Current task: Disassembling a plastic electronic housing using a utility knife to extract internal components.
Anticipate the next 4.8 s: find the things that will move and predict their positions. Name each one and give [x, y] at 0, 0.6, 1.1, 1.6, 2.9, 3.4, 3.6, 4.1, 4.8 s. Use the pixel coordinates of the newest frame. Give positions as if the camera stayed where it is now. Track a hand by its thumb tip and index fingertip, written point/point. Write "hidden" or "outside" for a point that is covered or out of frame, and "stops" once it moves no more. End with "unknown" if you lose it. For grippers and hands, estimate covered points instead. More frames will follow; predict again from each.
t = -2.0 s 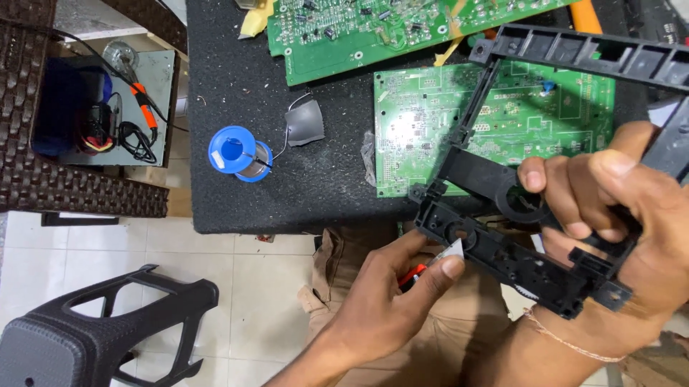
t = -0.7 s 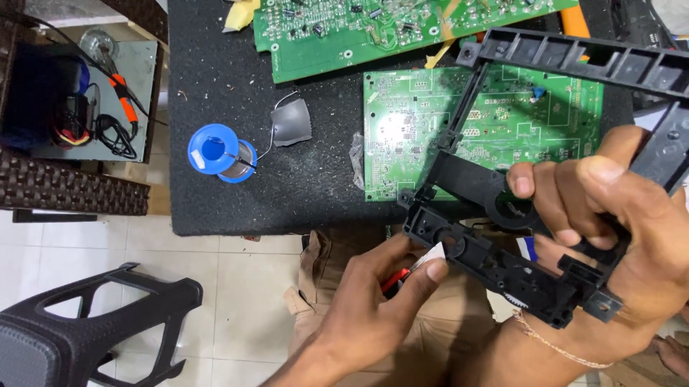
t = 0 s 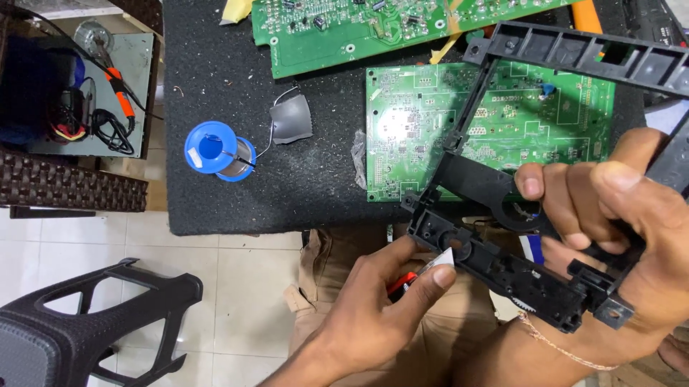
black plastic housing frame: [493, 186] [490, 198] [494, 195] [491, 195] [501, 199] [505, 197] [509, 195] [502, 190] [504, 196]
left hand: [450, 269]/[459, 263] [450, 279]/[458, 285] [449, 272]/[444, 289] [450, 272]/[436, 298] [417, 285]/[405, 303] [426, 268]/[400, 277] [472, 290]/[405, 276] [444, 263]/[398, 266] [443, 283]/[391, 287]
right hand: [617, 183]/[636, 216] [609, 193]/[643, 236] [617, 199]/[645, 238] [608, 194]/[627, 230] [622, 179]/[644, 250] [628, 191]/[654, 240] [630, 187]/[655, 237] [631, 183]/[653, 247] [631, 192]/[661, 251]

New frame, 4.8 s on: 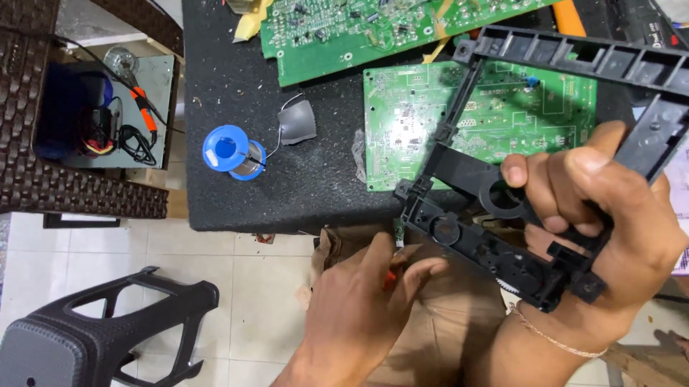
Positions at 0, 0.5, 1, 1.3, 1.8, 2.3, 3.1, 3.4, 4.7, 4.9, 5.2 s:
black plastic housing frame: [479, 177] [473, 172] [468, 177] [470, 175] [469, 178] [468, 181] [468, 190] stops
red utility knife: [391, 279] [405, 272] [411, 276] [415, 273] [413, 277] [413, 284] [409, 287] [410, 286] [410, 283] [410, 287] [411, 289]
left hand: [437, 267]/[388, 273] [456, 251]/[414, 281] [486, 285]/[441, 270] [483, 278]/[436, 266] [481, 269]/[421, 292] [485, 282]/[416, 296] [482, 297]/[431, 286] [480, 292]/[436, 285] [477, 292]/[434, 280] [480, 291]/[434, 289] [481, 291]/[429, 298]
right hand: [585, 165]/[616, 216] [582, 169]/[601, 207] [577, 182]/[590, 214] [577, 182]/[592, 213] [578, 183]/[591, 214] [581, 184]/[595, 224] [572, 215]/[587, 253] [568, 213]/[586, 249] [566, 218]/[580, 250] [568, 217]/[583, 250] [572, 216]/[586, 251]

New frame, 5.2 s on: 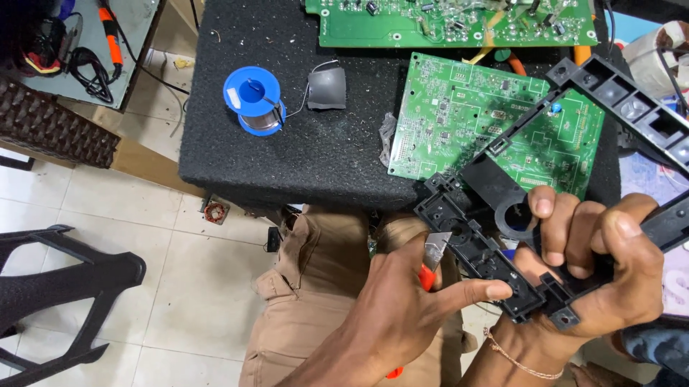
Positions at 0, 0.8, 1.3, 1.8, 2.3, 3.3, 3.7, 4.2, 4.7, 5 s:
black plastic housing frame: [504, 190] [508, 189] [514, 181] [513, 181] [516, 183] [515, 185] [514, 186] [511, 189] stops
red utility knife: [426, 278] [443, 263] [418, 268] [418, 263] [422, 266] [413, 268] [326, 292] [314, 290] [315, 298] [318, 297]
left hand: [502, 287]/[443, 290] [478, 286]/[427, 278] [485, 274]/[425, 262] [490, 281]/[419, 252] [498, 279]/[442, 280] [481, 289]/[417, 256] [465, 274]/[419, 268] [451, 260]/[435, 244] [452, 260]/[422, 258] [456, 258]/[426, 258]
right hand: [611, 226]/[609, 260] [618, 223]/[615, 262] [628, 214]/[621, 252] [626, 212]/[622, 256] [630, 217]/[628, 257] [629, 221]/[626, 263] [634, 216]/[625, 255] [626, 217]/[625, 259] [624, 214]/[620, 254] [627, 217]/[622, 266]

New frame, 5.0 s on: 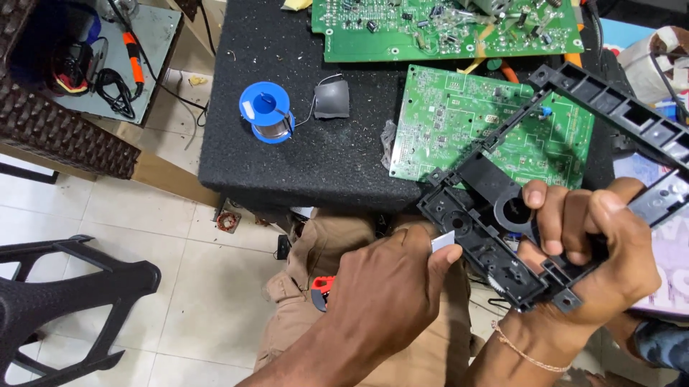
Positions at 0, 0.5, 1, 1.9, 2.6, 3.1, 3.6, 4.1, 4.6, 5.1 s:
left hand: [452, 249]/[426, 253] [456, 248]/[418, 259] [459, 247]/[419, 258] [457, 246]/[415, 251] [457, 249]/[413, 258] [466, 250]/[418, 256] [459, 250]/[411, 250] [424, 251]/[410, 264] [419, 240]/[413, 254] [413, 244]/[408, 257]
right hand: [603, 205]/[603, 252] [605, 199]/[591, 260] [605, 198]/[608, 252] [600, 194]/[604, 251] [605, 193]/[596, 245] [604, 196]/[597, 249] [603, 198]/[595, 257] [600, 202]/[596, 257] [599, 202]/[594, 261] [599, 201]/[593, 263]

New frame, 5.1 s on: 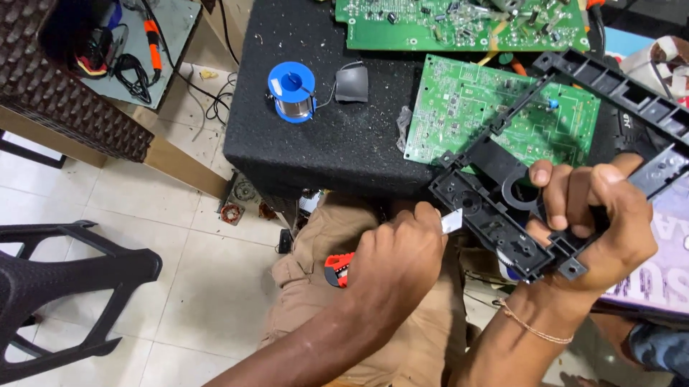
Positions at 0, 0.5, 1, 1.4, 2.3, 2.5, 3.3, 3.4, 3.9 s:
black plastic housing frame: [507, 168] [511, 171] [522, 171] [524, 167] [526, 160] [523, 161] [526, 166] [524, 166] [521, 162]
red utility knife: [341, 268] [339, 267] [345, 264] [345, 262] [342, 260] [343, 252] [347, 253] [342, 257] [340, 261]
left hand: [426, 221]/[421, 234] [434, 227]/[422, 231] [433, 219]/[430, 226] [422, 217]/[429, 224] [437, 222]/[423, 219] [430, 214]/[424, 216] [433, 214]/[427, 216] [438, 220]/[427, 221] [433, 221]/[421, 222]
right hand: [605, 174]/[598, 232] [605, 178]/[612, 225] [620, 172]/[618, 230] [619, 167]/[619, 227] [621, 165]/[626, 219] [617, 161]/[620, 217] [617, 164]/[628, 218] [618, 165]/[627, 218] [612, 165]/[623, 213]

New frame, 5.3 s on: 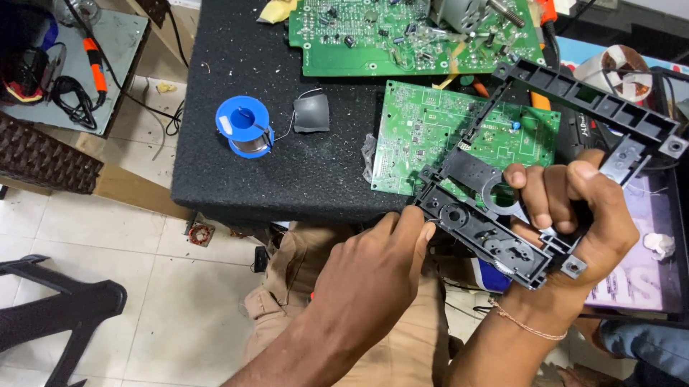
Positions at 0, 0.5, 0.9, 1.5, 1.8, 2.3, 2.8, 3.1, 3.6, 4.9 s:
black plastic housing frame: [484, 176] [481, 175] [484, 175] [486, 175] [488, 172] [490, 170] [490, 168] [488, 168] [492, 167] [510, 169]
red utility knife: [313, 296] [310, 299] [311, 300] [310, 300] [308, 298] [306, 299] [297, 329] [296, 313] [306, 294] [296, 302]
left hand: [430, 236]/[410, 244] [426, 233]/[411, 247] [423, 232]/[412, 246] [429, 227]/[413, 242] [430, 224]/[413, 240] [406, 231]/[419, 238] [418, 286]/[404, 283] [425, 253]/[406, 259] [409, 242]/[408, 245] [406, 242]/[411, 241]
right hand: [579, 173]/[586, 221] [574, 172]/[585, 211] [574, 173]/[583, 211] [577, 169]/[588, 213] [576, 163]/[585, 219] [580, 159]/[590, 221] [578, 164]/[589, 204] [578, 166]/[586, 209] [581, 168]/[590, 206] [594, 171]/[609, 207]

